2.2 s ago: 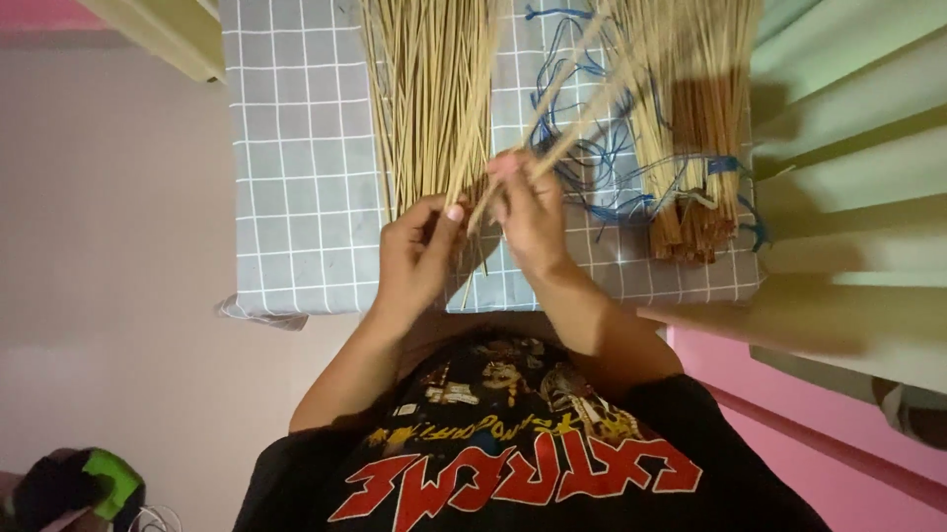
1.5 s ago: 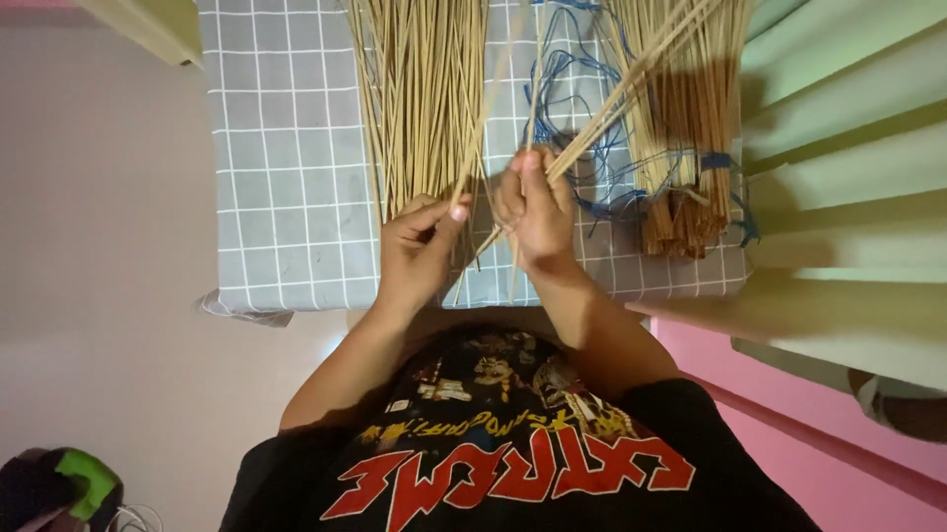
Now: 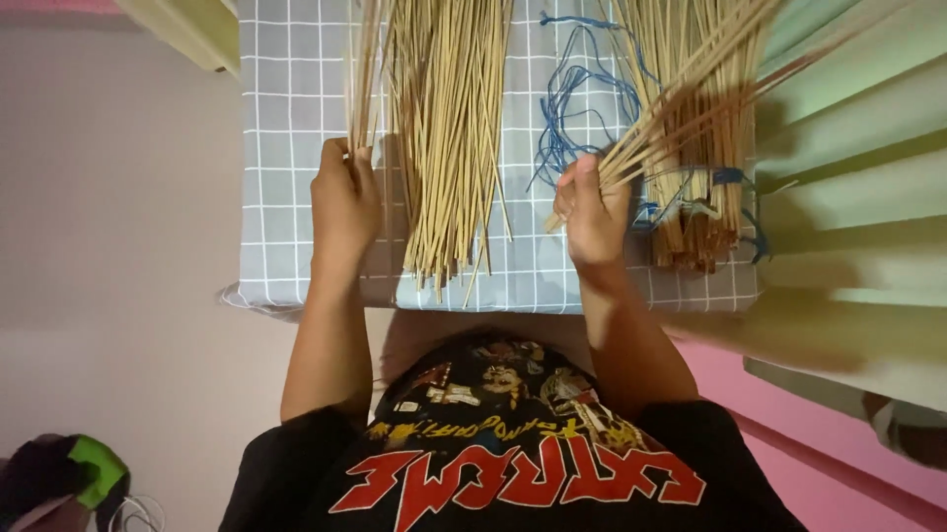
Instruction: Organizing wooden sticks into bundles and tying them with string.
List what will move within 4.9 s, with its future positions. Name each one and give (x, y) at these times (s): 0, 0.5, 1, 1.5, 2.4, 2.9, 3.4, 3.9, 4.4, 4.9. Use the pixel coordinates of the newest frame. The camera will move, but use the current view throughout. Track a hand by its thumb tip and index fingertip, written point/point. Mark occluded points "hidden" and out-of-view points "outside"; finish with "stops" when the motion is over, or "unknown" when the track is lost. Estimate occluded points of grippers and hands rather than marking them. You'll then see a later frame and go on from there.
bunch of wooden sticks: (669, 118) (575, 116) (609, 124) (598, 133) (611, 141) (607, 148) (818, 157) (729, 95) (713, 110) (643, 106)
few thin wooden sticks: (363, 81) (499, 109) (507, 126) (512, 136) (504, 184) hidden hidden hidden hidden hidden
few thin wooden sticks: hidden hidden hidden hidden hidden hidden hidden hidden (383, 80) (441, 77)
left hand: (359, 153)/(360, 151) (475, 193)/(480, 204) (487, 196)/(495, 222) (491, 202)/(497, 234) (495, 221)/(496, 256) (508, 228)/(513, 250) (395, 179)/(385, 167) (406, 161)/(399, 160) (373, 155)/(372, 153) (417, 155)/(437, 161)
right hand: (595, 157)/(563, 187) (501, 165)/(496, 168) (515, 159)/(505, 165) (503, 164)/(497, 170) (514, 170)/(512, 168) (517, 177)/(516, 158) (815, 151)/(759, 164) (590, 182)/(569, 207) (593, 177)/(568, 208) (548, 160)/(530, 153)

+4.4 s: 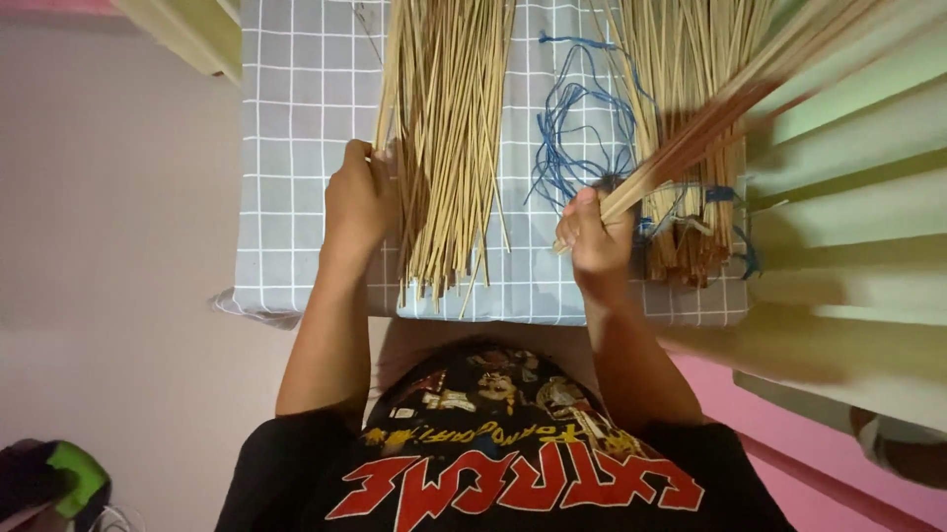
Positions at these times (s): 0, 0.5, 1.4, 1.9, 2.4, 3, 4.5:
bunch of wooden sticks: (710, 126) (643, 120) (610, 138) (609, 134) (586, 133) (597, 138) (714, 127)
few thin wooden sticks: (389, 89) (448, 88) (503, 128) (483, 134) (507, 141) (492, 143) hidden
left hand: (377, 162)/(375, 160) (422, 163)/(441, 169) (480, 206)/(490, 212) (485, 208)/(492, 220) (488, 213)/(497, 243) (478, 216)/(492, 235) (413, 185)/(392, 198)
right hand: (593, 188)/(568, 218) (550, 170)/(532, 164) (520, 171)/(516, 174) (543, 166)/(527, 163) (523, 172)/(509, 176) (528, 171)/(514, 181) (646, 133)/(639, 140)

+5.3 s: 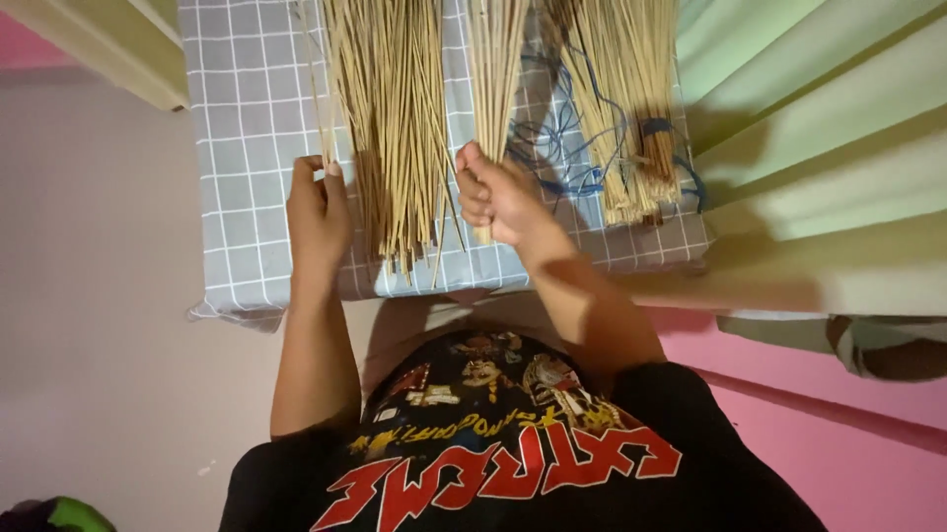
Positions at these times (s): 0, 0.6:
few thin wooden sticks: (321, 96) (417, 113)
left hand: (328, 170)/(336, 166) (414, 191)/(430, 199)
right hand: (476, 141)/(459, 162) (448, 157)/(429, 171)

